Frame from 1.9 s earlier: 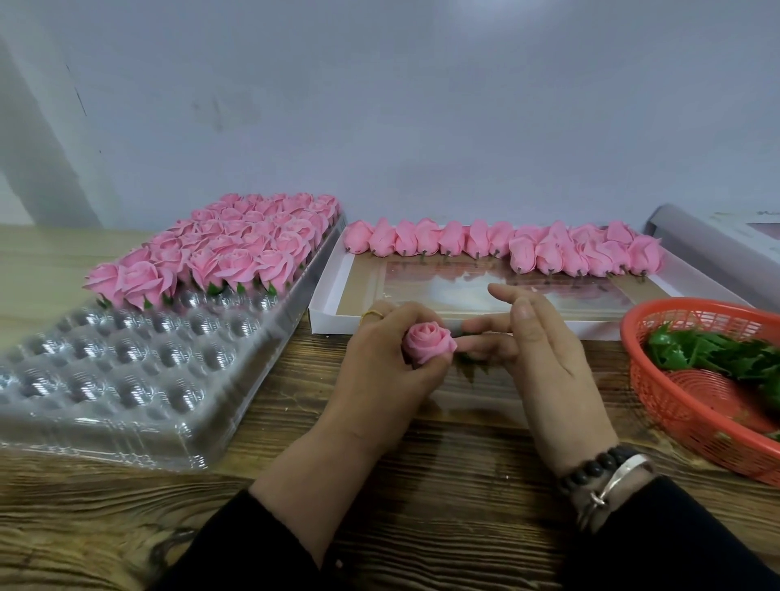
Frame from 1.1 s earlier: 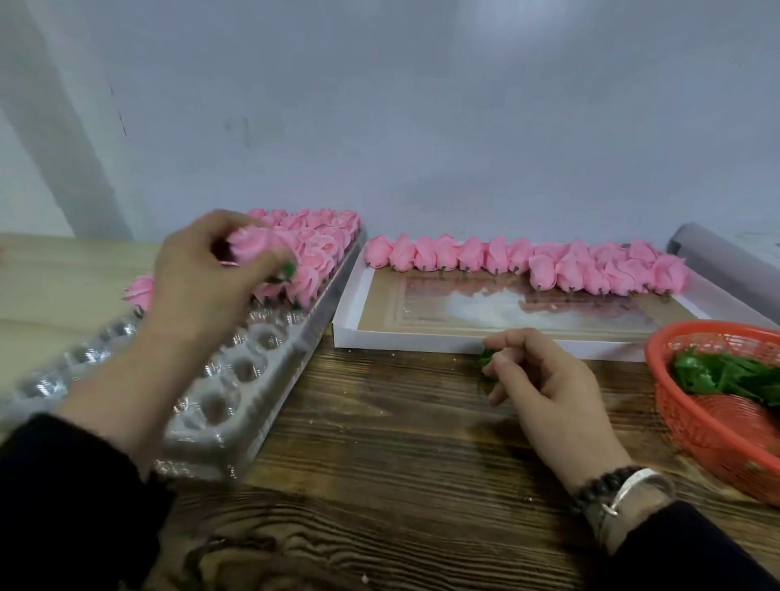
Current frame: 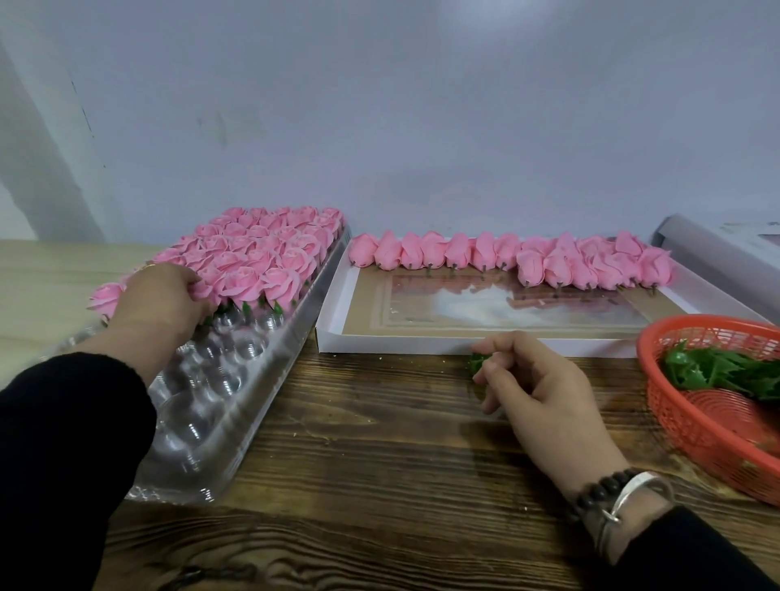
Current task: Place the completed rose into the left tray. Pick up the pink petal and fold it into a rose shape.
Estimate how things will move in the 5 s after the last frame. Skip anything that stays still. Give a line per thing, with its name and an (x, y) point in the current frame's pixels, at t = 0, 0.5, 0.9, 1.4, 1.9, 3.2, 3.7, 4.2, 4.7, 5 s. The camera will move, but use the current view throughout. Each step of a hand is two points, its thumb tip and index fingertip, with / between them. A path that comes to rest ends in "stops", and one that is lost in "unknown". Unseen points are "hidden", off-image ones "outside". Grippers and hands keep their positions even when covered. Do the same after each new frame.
pink rose with green base: (201, 294) (189, 293) (190, 294) (196, 297) (196, 301) (185, 307) stops
pink rose bud: (530, 268) (530, 268) (530, 268) (530, 268) (530, 268) (530, 268) (530, 268) (529, 269) (522, 250) (472, 285)
left hand: (206, 301)/(195, 294) (193, 295)/(184, 288) (197, 296)/(182, 287) (202, 310)/(193, 305) (205, 307)/(182, 283) (467, 349)/(475, 367) (501, 262)/(495, 262) (526, 266)/(497, 251) (515, 241)/(499, 243) (477, 290)/(460, 289)
right hand: (480, 366)/(468, 358) (480, 365)/(467, 358) (480, 367)/(464, 358) (478, 367)/(464, 358) (480, 366)/(467, 358) (495, 359)/(491, 362) (513, 335)/(521, 377) (537, 335)/(542, 362) (525, 336)/(524, 361) (524, 334)/(509, 349)

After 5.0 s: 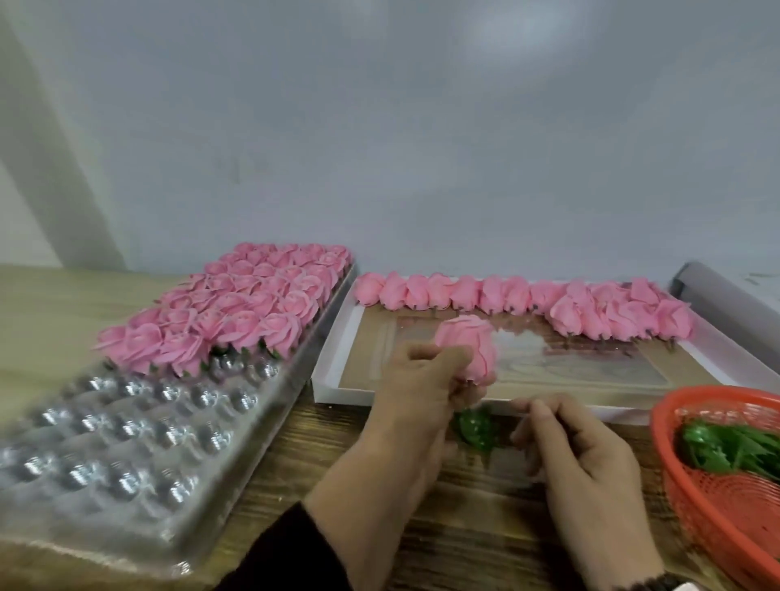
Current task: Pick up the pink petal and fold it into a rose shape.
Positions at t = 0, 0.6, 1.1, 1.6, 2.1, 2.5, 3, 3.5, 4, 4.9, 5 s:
pink rose bud: (468, 349) (460, 399) (476, 414) (428, 437) (428, 442) (420, 418) (461, 443) (440, 432) (418, 422) (390, 413) (395, 416)
left hand: (474, 354)/(457, 351) (475, 418)/(451, 406) (504, 433)/(491, 414) (468, 409)/(489, 411) (486, 416)/(495, 429) (466, 416)/(436, 404) (495, 470)/(451, 360) (486, 434)/(490, 459) (483, 416)/(486, 424) (427, 390)/(422, 441) (435, 395)/(427, 444)
right hand: (524, 404)/(506, 424) (463, 435)/(468, 410) (463, 448)/(471, 410) (419, 465)/(437, 428) (419, 481)/(432, 466) (452, 445)/(457, 412) (459, 441)/(458, 437) (467, 438)/(454, 407) (427, 473)/(439, 456) (467, 468)/(445, 447) (472, 465)/(460, 459)

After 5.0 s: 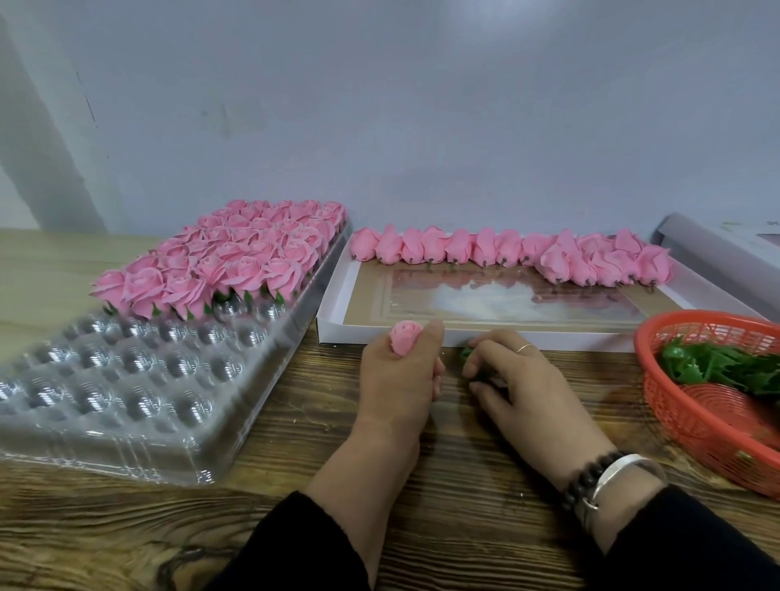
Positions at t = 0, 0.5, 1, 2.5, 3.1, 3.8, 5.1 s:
pink rose bud: (405, 338) (449, 356) (435, 345) (456, 344) (462, 346) (459, 341) (444, 348)
green plastic calyx: (467, 356) (497, 367) (489, 354) (492, 377) (497, 376) (492, 382) (474, 371)
left hand: (441, 320)/(436, 360) (490, 342)/(489, 373) (482, 339)/(476, 370) (494, 302)/(509, 344) (495, 313)/(504, 343) (489, 315)/(495, 348) (452, 309)/(484, 324)
right hand: (474, 387)/(464, 380) (491, 394)/(485, 350) (468, 390)/(494, 302) (458, 402)/(458, 353) (465, 395)/(462, 341) (470, 397)/(461, 346) (462, 397)/(476, 378)

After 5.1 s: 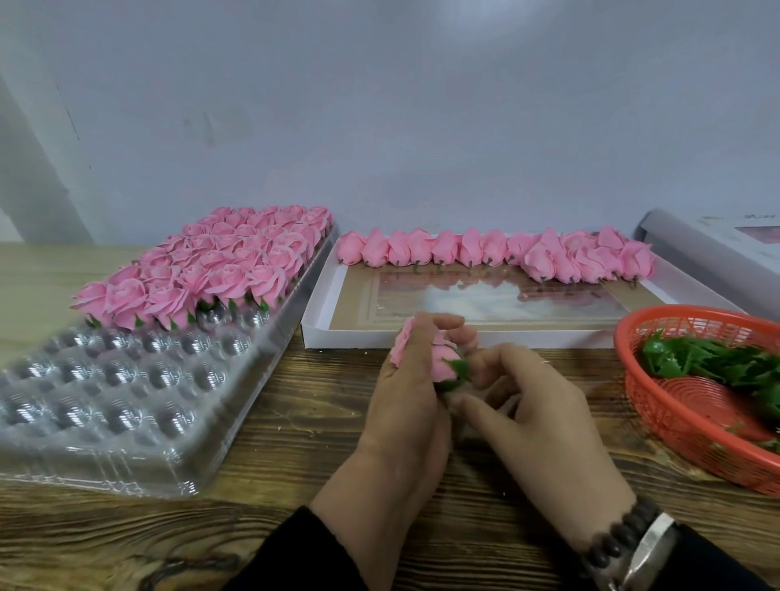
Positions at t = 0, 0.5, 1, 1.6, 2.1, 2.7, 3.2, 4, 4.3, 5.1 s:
pink rose bud: (425, 351) (432, 355) (449, 340) (436, 349) (434, 361) (438, 363) (426, 350) (477, 382) (487, 364) (467, 390)
green plastic calyx: (455, 373) (464, 374) (469, 378) (474, 383) (464, 384) (468, 386) (449, 400) (456, 385) (458, 380) hidden
left hand: (432, 312)/(463, 325) (443, 319)/(480, 329) (513, 348)/(523, 351) (505, 335)/(507, 340) (468, 323)/(482, 342) (472, 324)/(482, 355) (475, 333)/(487, 355) (514, 400)/(491, 282) (507, 421)/(491, 348) (490, 406)/(492, 403)
right hand: (443, 399)/(457, 380) (437, 397)/(454, 374) (468, 374)/(442, 370) (440, 402)/(463, 370) (432, 409)/(454, 362) (434, 393)/(450, 385) (445, 381)/(433, 379) (454, 395)/(455, 379) (488, 368)/(495, 358) (444, 393)/(449, 398)

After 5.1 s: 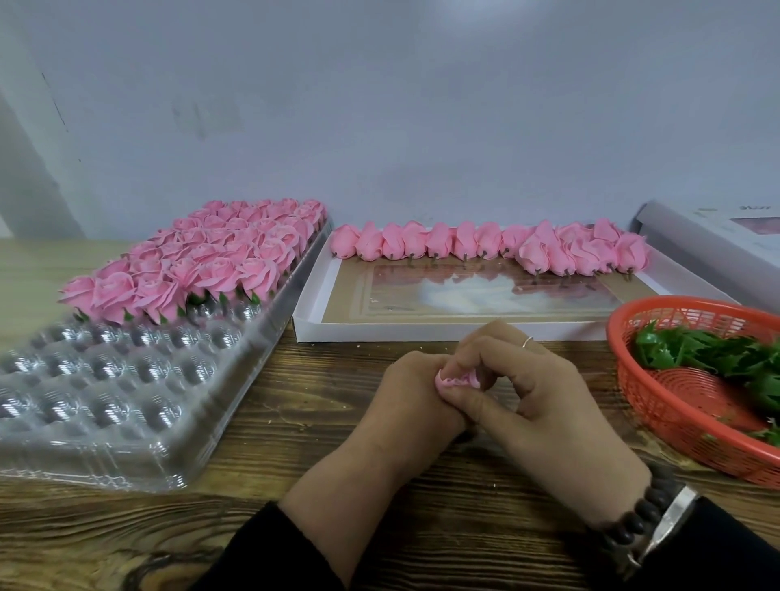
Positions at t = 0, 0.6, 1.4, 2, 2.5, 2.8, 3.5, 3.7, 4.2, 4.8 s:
pink rose bud: (458, 381) (465, 380) (449, 359) (475, 380) (472, 366) (456, 358) (467, 366) (455, 358) stops
left hand: (482, 398)/(484, 395) (500, 386)/(505, 392) (481, 384)/(454, 331) (509, 391)/(514, 385) (500, 377)/(518, 385) (493, 370)/(502, 377) (481, 367)/(508, 375) (483, 368)/(492, 373) (488, 370)/(501, 344) (481, 368)/(479, 380)
right hand: (434, 385)/(439, 390) (456, 311)/(425, 318) (442, 368)/(435, 354) (464, 306)/(438, 314) (408, 375)/(410, 353) (409, 398)/(415, 302) (413, 368)/(406, 343) (410, 384)/(406, 319) (444, 338)/(406, 341) (410, 399)/(423, 304)

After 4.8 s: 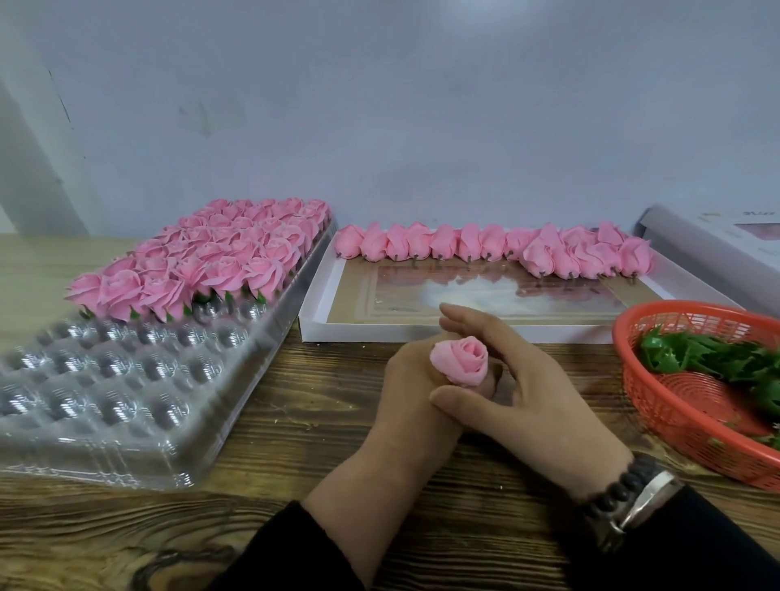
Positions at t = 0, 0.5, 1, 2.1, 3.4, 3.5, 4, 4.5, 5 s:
pink rose bud: (459, 361) hidden hidden (501, 373) (494, 381) (490, 378) (473, 361) (428, 340) (422, 341)
left hand: (488, 370)/(485, 382) (513, 419)/(525, 437) (486, 362)/(507, 369) (517, 388)/(520, 374) (499, 392)/(509, 358) (488, 404)/(504, 371) (498, 364)/(504, 378) (477, 343)/(479, 347) (485, 330)/(480, 328)
right hand: (420, 401)/(432, 306) (437, 367)/(395, 367) (451, 332)/(424, 332) (457, 339)/(431, 335) (434, 359)/(404, 360) (437, 372)/(396, 367) (434, 383)/(434, 302) (439, 372)/(450, 299) (433, 387)/(436, 338)

